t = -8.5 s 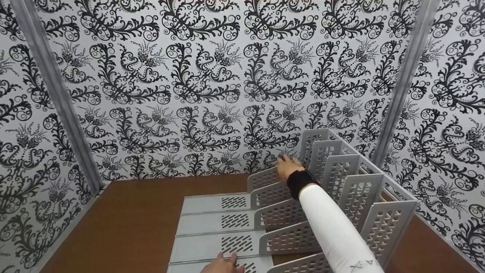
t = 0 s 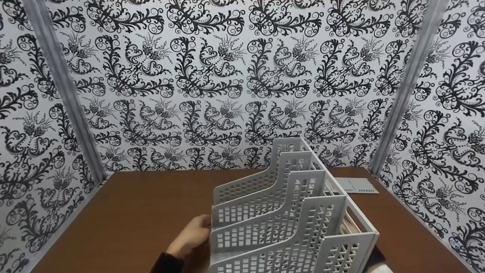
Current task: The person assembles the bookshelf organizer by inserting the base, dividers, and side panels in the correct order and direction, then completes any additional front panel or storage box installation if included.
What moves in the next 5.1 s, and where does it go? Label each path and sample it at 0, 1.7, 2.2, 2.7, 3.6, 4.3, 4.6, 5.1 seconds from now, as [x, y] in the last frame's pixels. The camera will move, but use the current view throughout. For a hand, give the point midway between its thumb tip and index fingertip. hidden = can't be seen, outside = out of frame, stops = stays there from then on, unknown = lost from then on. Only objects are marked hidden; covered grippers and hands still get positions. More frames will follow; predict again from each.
gray perforated file organizer frame: [292, 220] [292, 221] [292, 219] [291, 219] [297, 213] [255, 209] [246, 209] [247, 209]
large gray slotted back panel: [231, 254] [229, 256] [230, 255] [229, 255] [215, 240] [193, 208] [201, 200] [205, 200]
left hand: [217, 229] [220, 223] [224, 225] [221, 225] [208, 211] [197, 164] [204, 157] [211, 155]

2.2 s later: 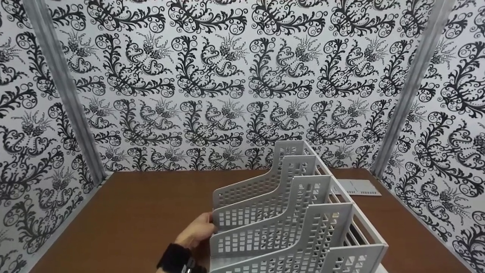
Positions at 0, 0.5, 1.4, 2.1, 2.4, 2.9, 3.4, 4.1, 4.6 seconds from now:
gray perforated file organizer frame: [294, 221] [294, 222] [300, 216] [257, 212] [248, 212] stops
large gray slotted back panel: [231, 258] [230, 259] [216, 242] [193, 210] [202, 202] [206, 201] stops
narrow gray front panel: [356, 187] [356, 187] [356, 187] [356, 187] [356, 187] [356, 187] [356, 187] [332, 185] [345, 199]
left hand: [224, 227] [222, 228] [209, 213] [198, 165] [205, 158] [212, 156] stops

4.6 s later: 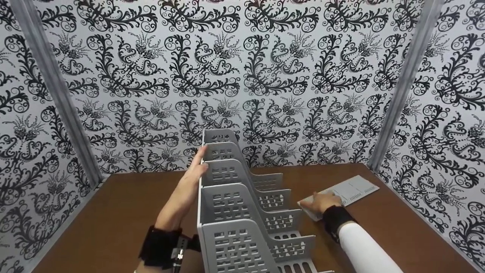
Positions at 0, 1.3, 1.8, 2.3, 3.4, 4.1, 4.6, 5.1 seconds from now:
gray perforated file organizer frame: [244, 209] [246, 211] [248, 210] [248, 203] [248, 197] stops
large gray slotted back panel: [203, 199] [203, 200] [205, 200] [206, 187] [208, 175] stops
narrow gray front panel: [341, 195] [332, 200] [331, 196] [326, 195] [303, 188] [302, 187] stops
left hand: [208, 155] [208, 155] [217, 215] [224, 205] [222, 190] stops
right hand: [309, 201] [316, 212] [328, 214] [329, 203] [310, 198] [307, 196] [305, 194] [304, 184]

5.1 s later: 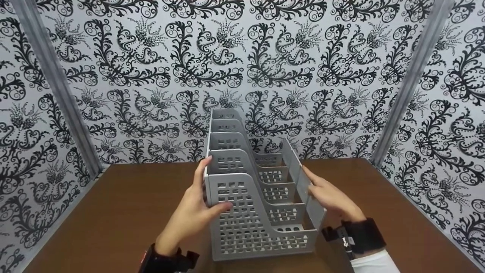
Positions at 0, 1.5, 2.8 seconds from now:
narrow gray front panel: [302, 183] [303, 200] hidden
right hand: [307, 178] [288, 179] unknown

